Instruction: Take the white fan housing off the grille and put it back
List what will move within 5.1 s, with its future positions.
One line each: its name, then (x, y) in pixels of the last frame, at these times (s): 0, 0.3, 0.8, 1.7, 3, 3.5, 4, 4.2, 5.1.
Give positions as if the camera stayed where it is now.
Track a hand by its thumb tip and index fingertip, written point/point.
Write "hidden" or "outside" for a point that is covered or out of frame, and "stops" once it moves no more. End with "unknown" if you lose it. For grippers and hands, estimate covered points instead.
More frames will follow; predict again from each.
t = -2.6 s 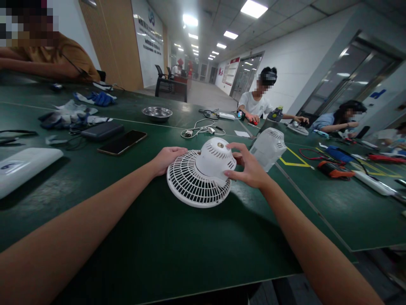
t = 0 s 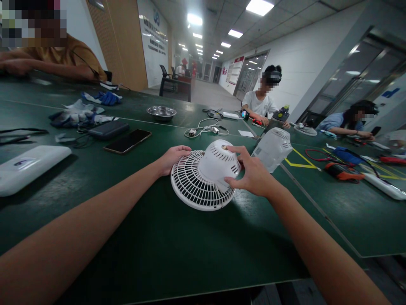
round white fan grille with motor: (203, 180) (202, 180) (202, 181) (202, 181) (204, 183) (204, 182) (204, 183) (204, 178) (211, 162)
small white vented dome housing: (220, 162) (219, 162) (218, 161) (218, 163) (219, 161) (219, 161) (219, 162) (217, 156) (229, 143)
left hand: (191, 154)/(191, 150) (191, 154)/(192, 150) (191, 155)/(193, 151) (192, 153)/(193, 151) (208, 173)/(210, 158) (209, 177)/(210, 161) (208, 175)/(211, 162) (196, 151)/(198, 150) (171, 133)/(181, 146)
right hand: (227, 179)/(228, 150) (224, 176)/(227, 149) (224, 169)/(226, 149) (225, 178)/(226, 151) (225, 177)/(226, 150) (224, 178)/(224, 145) (224, 176)/(229, 139) (223, 170)/(233, 138) (232, 159)/(239, 146)

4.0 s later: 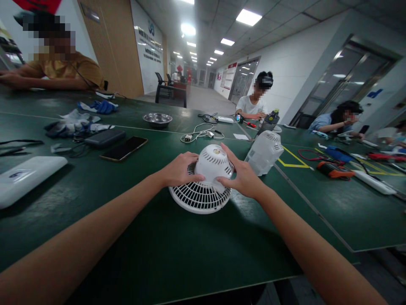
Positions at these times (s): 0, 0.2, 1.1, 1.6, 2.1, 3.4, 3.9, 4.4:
round white fan grille with motor: (200, 186) (200, 182) (206, 166) (206, 159) (203, 164) stops
small white vented dome housing: (213, 165) (213, 159) (220, 146) hidden hidden (241, 160) stops
left hand: (203, 178)/(206, 166) (191, 156)/(193, 154) (167, 139)/(177, 151) (189, 159)/(190, 155) (189, 161)/(189, 159) stops
right hand: (219, 178)/(222, 143) (217, 173)/(226, 142) (226, 162)/(232, 149) (228, 159)/(221, 160) (222, 163)/(216, 162) unknown

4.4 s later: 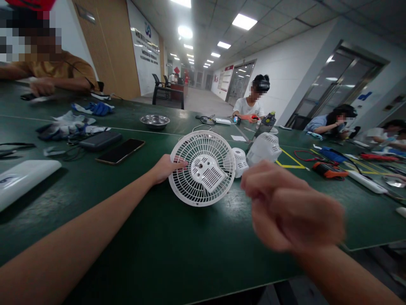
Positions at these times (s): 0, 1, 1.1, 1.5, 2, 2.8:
large angular white plastic housing: (263, 152) (263, 151) (266, 148) (251, 143) (264, 149) (265, 150)
right hand: (254, 181)/(263, 192) (254, 161)/(278, 151) (257, 157)/(283, 149) (242, 154)/(269, 141) (259, 155)/(282, 146) (269, 150)/(286, 141)

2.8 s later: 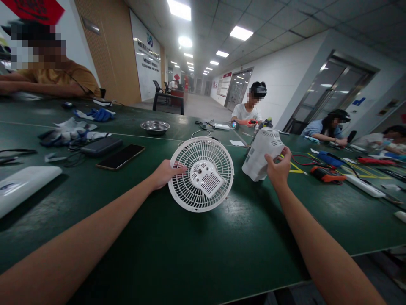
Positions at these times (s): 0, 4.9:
right hand: (266, 155)/(283, 146) (204, 216)/(207, 224)

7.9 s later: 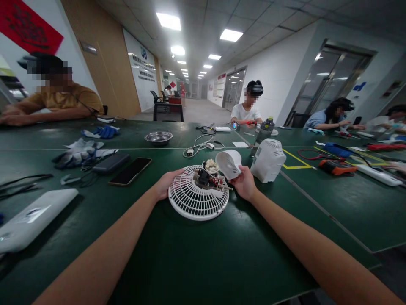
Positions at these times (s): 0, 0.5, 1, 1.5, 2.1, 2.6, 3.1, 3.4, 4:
round white fan grille with motor: (199, 191) (204, 196) (203, 196) (203, 207) stops
small white vented dome housing: (229, 164) (235, 168) (234, 168) (237, 171) (237, 170) (229, 166) (217, 177) (217, 186) (215, 189)
left hand: (185, 173)/(190, 173) (185, 172)/(189, 173) (183, 173)/(185, 172) (182, 172)/(182, 174) (181, 172)/(182, 174) (185, 168)/(190, 166) (194, 173)/(198, 168) (196, 180)/(197, 172) (198, 186)/(195, 173)
right hand: (240, 167)/(234, 167) (241, 167)/(234, 170) (241, 168)/(235, 169) (242, 170)/(237, 170) (242, 170)/(238, 170) (233, 170)/(231, 162) (222, 183)/(226, 159) (221, 188)/(225, 161) (218, 193)/(223, 163)

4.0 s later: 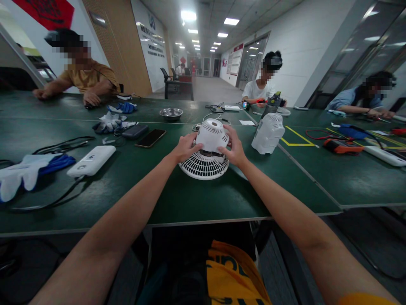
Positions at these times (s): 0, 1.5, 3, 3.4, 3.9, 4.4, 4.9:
left hand: (203, 144)/(201, 138) (206, 152)/(204, 140) stops
right hand: (217, 149)/(223, 126) (217, 151)/(220, 131) (217, 147)/(220, 130) (217, 149)/(222, 128) (215, 151)/(218, 131) stops

